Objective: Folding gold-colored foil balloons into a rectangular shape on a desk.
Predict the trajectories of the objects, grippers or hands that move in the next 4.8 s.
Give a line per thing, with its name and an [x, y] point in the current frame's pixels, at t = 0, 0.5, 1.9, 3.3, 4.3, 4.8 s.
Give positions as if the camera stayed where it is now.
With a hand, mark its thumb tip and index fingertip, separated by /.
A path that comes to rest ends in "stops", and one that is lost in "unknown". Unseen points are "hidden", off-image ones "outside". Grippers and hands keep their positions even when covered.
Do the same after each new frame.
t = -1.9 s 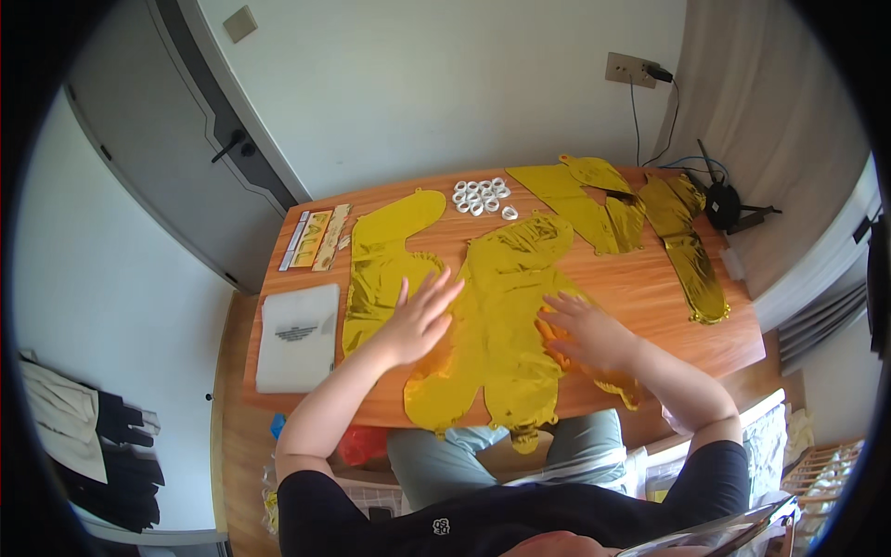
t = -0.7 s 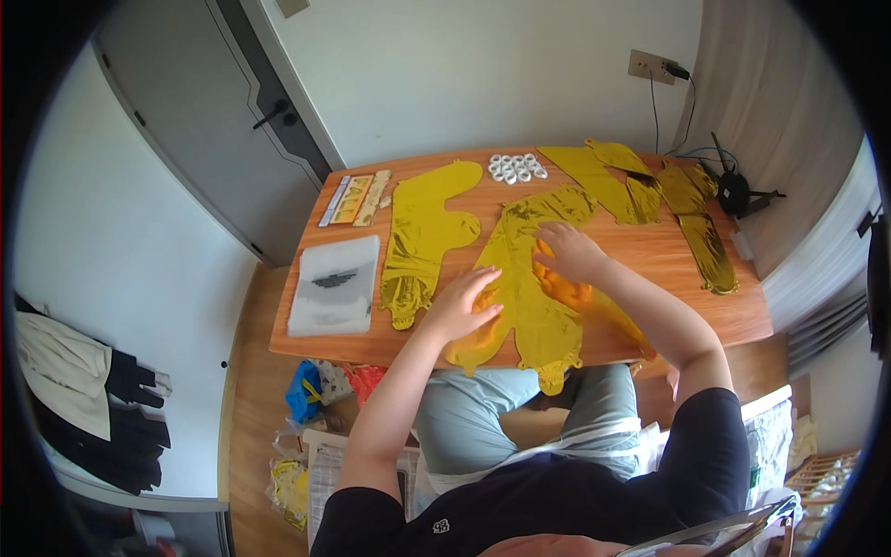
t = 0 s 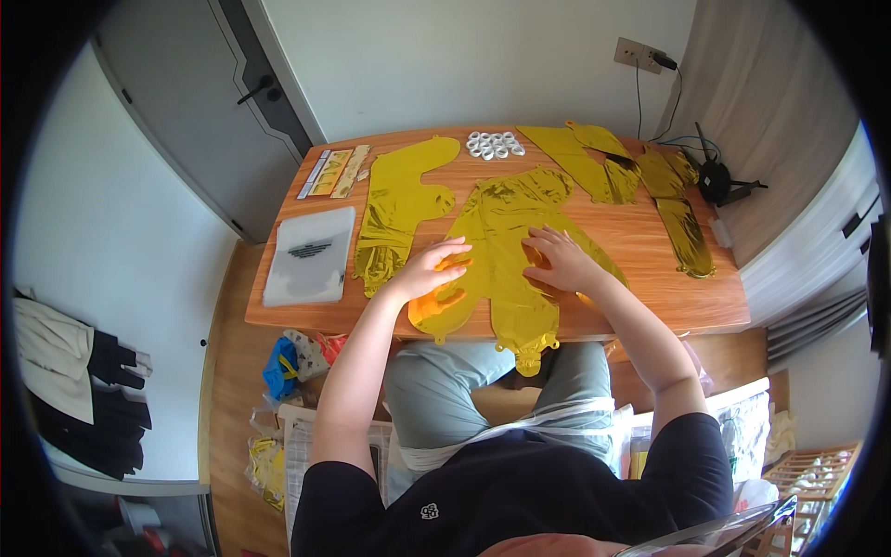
stack of gold foil letter balloons: [510, 255] [505, 253] [510, 250] [519, 245] stops
left hand: [463, 272]/[471, 249] [461, 281]/[470, 256] [467, 245]/[463, 230] [503, 253]/[489, 204] [442, 153]/[462, 154] [599, 315]/[591, 306]
right hand: [527, 273]/[527, 240] [528, 266]/[526, 234] [531, 262]/[526, 232] [565, 209]/[551, 212] [672, 216]/[672, 214] [675, 254]/[677, 246]

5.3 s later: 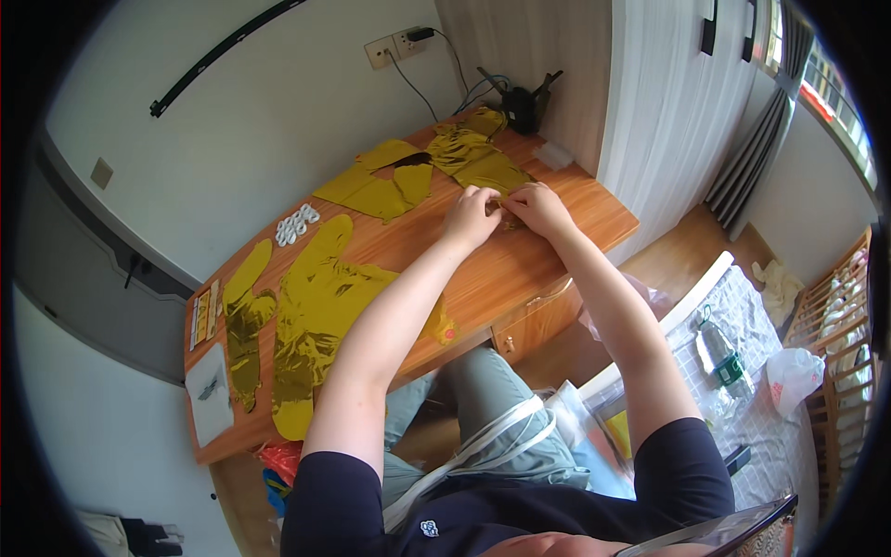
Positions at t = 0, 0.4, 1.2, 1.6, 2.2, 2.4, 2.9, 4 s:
right hand: [506, 204]/[508, 202] [500, 216]/[505, 203] [501, 214]/[509, 191] [511, 209]/[513, 197] [509, 191]/[515, 192] [509, 192]/[518, 196] [508, 205]/[519, 198] [513, 191]/[523, 191]

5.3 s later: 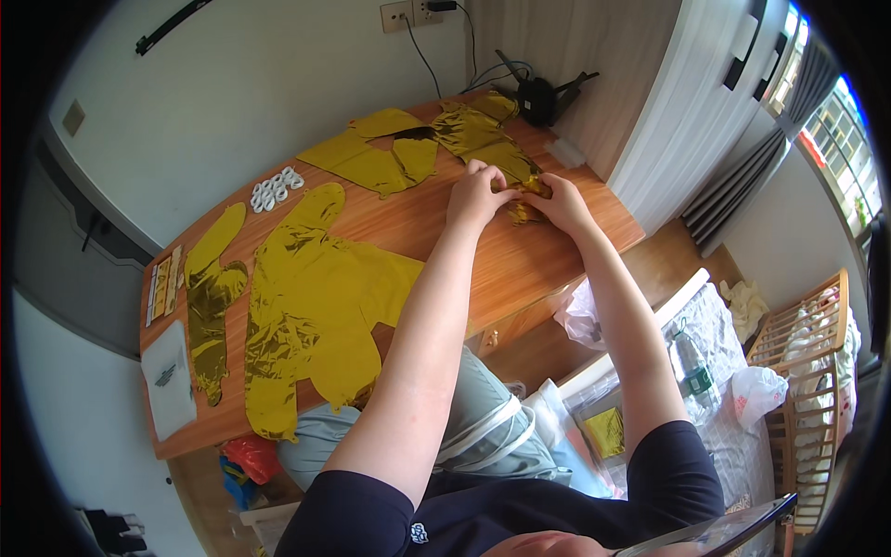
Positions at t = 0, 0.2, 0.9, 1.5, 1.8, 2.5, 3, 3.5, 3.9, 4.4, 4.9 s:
gold foil L-shaped balloon: [493, 149] [494, 147] [525, 57] [562, 142] [561, 382] [444, 493] [432, 452] [300, 346] [332, 306] [326, 302] [326, 299]
left hand: [517, 197]/[497, 188] [516, 201]/[495, 170] [520, 201]/[504, 173] [480, 105]/[568, 146] [521, 304]/[571, 289] [489, 448]/[505, 422] [357, 503]/[421, 444] [286, 367]/[285, 335] [299, 276]/[257, 248] [318, 319]/[302, 277] unknown
right hand: [524, 197]/[533, 182] [529, 186]/[535, 180] [576, 31]/[586, 31] [665, 305]/[657, 274] [592, 536]/[572, 529] [464, 499]/[443, 479] [492, 404]/[505, 387] [364, 185]/[370, 134] [391, 268]/[382, 249] [384, 300]/[372, 286] [385, 300]/[371, 286]

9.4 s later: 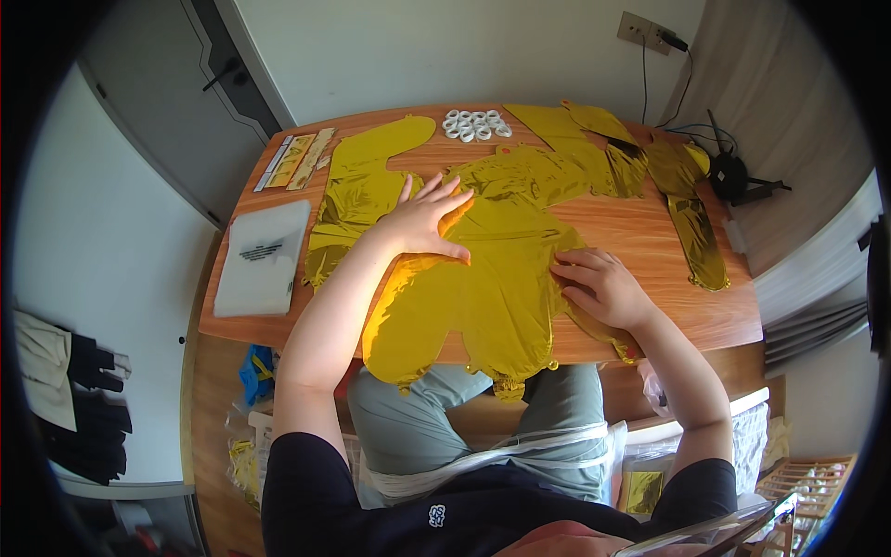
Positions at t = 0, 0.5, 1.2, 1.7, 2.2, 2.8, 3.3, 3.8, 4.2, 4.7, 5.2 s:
left hand: [465, 267]/[468, 190] [468, 261]/[460, 195] [459, 261]/[440, 187] [449, 269]/[444, 188] unknown

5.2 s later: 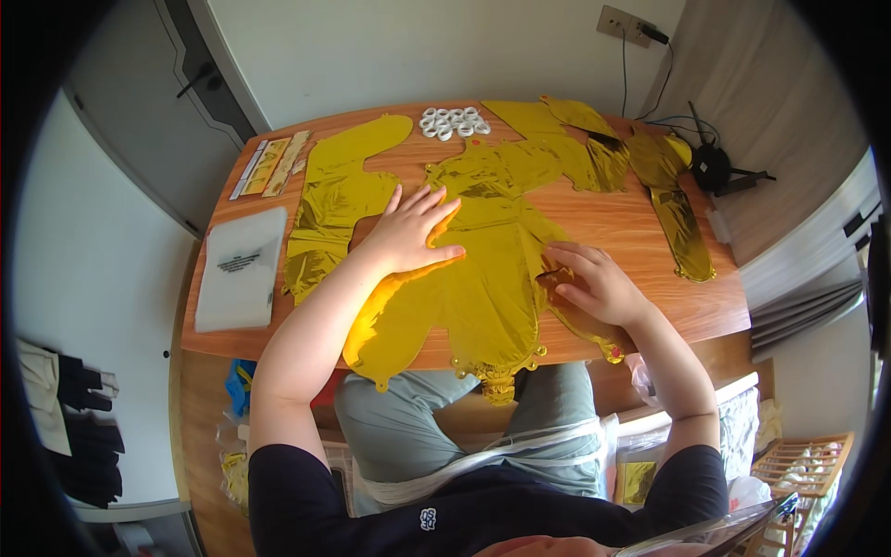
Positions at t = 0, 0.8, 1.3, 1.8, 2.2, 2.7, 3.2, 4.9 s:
gold foil L-shaped balloon: [490, 240] [490, 240] [498, 240] [492, 242] [493, 256] stops
right hand: [561, 288]/[552, 253] [570, 219]/[561, 194] [533, 148]/[542, 152] [517, 142]/[544, 119] [475, 147]/[484, 134] [492, 164]/[487, 149] [480, 167]/[478, 145] [587, 252]/[604, 240]

